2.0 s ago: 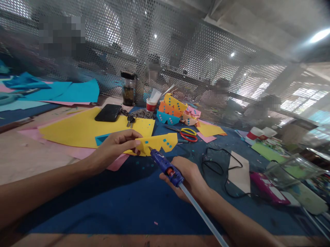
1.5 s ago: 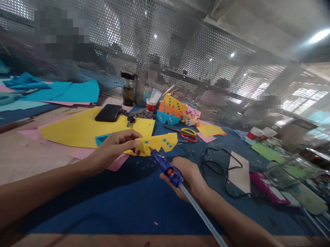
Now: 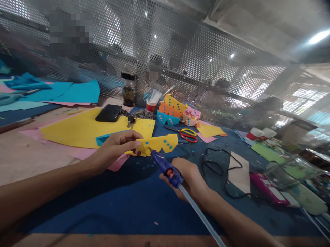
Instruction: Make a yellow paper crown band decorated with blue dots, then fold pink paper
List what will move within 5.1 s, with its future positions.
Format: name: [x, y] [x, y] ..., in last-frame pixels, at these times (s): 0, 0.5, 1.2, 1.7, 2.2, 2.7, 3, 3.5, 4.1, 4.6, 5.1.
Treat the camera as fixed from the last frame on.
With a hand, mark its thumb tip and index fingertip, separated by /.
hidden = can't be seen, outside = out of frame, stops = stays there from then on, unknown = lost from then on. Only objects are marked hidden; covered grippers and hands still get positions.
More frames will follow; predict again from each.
yellow paper crown band with blue dots: [156, 143] [155, 141] [150, 137] [148, 132] [149, 132] [150, 133] [150, 134] [153, 139] [155, 143] stops
blue hot glue gun: [167, 169] [174, 164] [175, 165] [170, 168] [183, 163] [184, 166] [183, 166] [182, 161] [170, 169] [168, 169] [168, 170]
left hand: [144, 143]/[143, 143] [143, 141]/[142, 141] [140, 136]/[139, 135] [137, 133]/[135, 133] [138, 133]/[136, 134] [138, 134]/[137, 134] [138, 134]/[137, 134] [141, 139]/[141, 139] [143, 142]/[143, 143] stops
right hand: [162, 175]/[172, 178] [165, 172]/[172, 176] [165, 179]/[169, 177] [165, 181]/[172, 180] [180, 177]/[184, 177] [184, 181]/[188, 178] [184, 181]/[189, 179] [173, 176]/[179, 174] [164, 176]/[174, 176] stops

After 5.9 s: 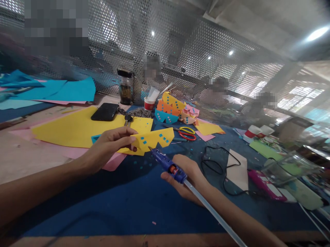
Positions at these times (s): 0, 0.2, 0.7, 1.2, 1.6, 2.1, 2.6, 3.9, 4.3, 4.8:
yellow paper crown band with blue dots: [152, 139] [152, 139] [152, 139] [152, 139] [152, 139] [152, 139] [153, 140] [152, 139] [150, 137] [146, 130]
blue hot glue gun: [169, 166] [169, 166] [169, 167] [168, 167] [168, 167] [168, 167] [169, 167] [172, 165] [180, 163] [178, 167]
left hand: [136, 138]/[137, 137] [137, 138]/[137, 137] [136, 138]/[137, 138] [137, 138]/[138, 138] [138, 138]/[138, 138] [138, 138]/[138, 138] [138, 138]/[138, 137] [138, 138]/[138, 138] [138, 137]/[137, 136] [134, 131]/[133, 131]

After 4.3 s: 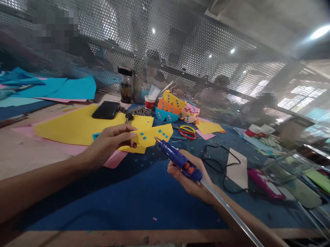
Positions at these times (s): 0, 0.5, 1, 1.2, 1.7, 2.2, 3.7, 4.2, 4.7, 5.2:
yellow paper crown band with blue dots: [151, 135] [147, 128] [145, 124] [144, 122] [142, 118] [134, 110] [135, 111] [142, 120] [149, 130] [150, 132]
blue hot glue gun: [180, 161] [179, 164] [167, 165] [164, 163] [152, 158] [133, 155] [129, 153] [170, 157] [168, 163] [167, 164]
left hand: [138, 135]/[138, 134] [135, 129]/[133, 129] [132, 125]/[131, 125] [130, 123]/[129, 124] [127, 120]/[126, 119] [121, 113]/[120, 113] [122, 114]/[121, 114] [127, 121]/[127, 121] [134, 130]/[134, 131] [134, 131]/[136, 133]
right hand: [168, 169]/[173, 171] [166, 174]/[170, 175] [159, 179]/[165, 177] [157, 178]/[164, 178] [144, 175]/[152, 173] [125, 171]/[128, 170] [123, 167]/[114, 157] [155, 174]/[162, 174] [162, 168]/[167, 171] [160, 168]/[167, 171]

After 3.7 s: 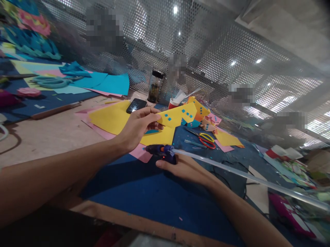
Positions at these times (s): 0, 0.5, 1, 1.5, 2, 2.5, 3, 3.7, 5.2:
yellow paper crown band with blue dots: [175, 115] [178, 124] [181, 133] [182, 135] [182, 135] [182, 135] [182, 134] [182, 132] [186, 144]
blue hot glue gun: [161, 151] [205, 164] [201, 169] [199, 169] [198, 168] [202, 169] [206, 172] [225, 145] [222, 161]
left hand: [165, 116]/[162, 116] [166, 123]/[164, 123] [170, 132]/[168, 132] [170, 133]/[170, 134] [170, 133]/[170, 134] [170, 133]/[169, 134] [170, 132]/[169, 133] [171, 131]/[166, 129] [175, 140]/[173, 135]
right hand: [156, 163]/[149, 152] [189, 177]/[192, 178] [191, 172]/[195, 176] [188, 172]/[194, 175] [188, 172]/[194, 175] [190, 173]/[196, 177] [193, 174]/[196, 176] [219, 155]/[221, 146] [219, 166]/[223, 160]

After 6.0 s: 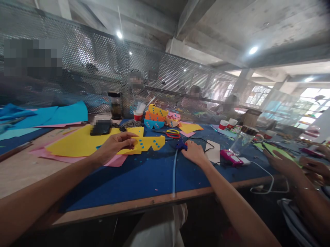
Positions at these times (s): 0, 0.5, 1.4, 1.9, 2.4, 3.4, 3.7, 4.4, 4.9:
yellow paper crown band with blue dots: [148, 143] [149, 143] [149, 146] [147, 148] [147, 147] [148, 148] stops
blue hot glue gun: [180, 145] [189, 148] stops
left hand: [137, 141]/[138, 137] [137, 140]/[138, 138] [139, 146]/[136, 145] [140, 148]/[137, 149] [137, 145]/[138, 144] [137, 147]/[138, 146] [138, 149]/[138, 149] [139, 150]/[136, 151] [139, 151]/[138, 152]
right hand: [185, 149]/[186, 145] [181, 141]/[179, 139] [164, 139]/[162, 139] stops

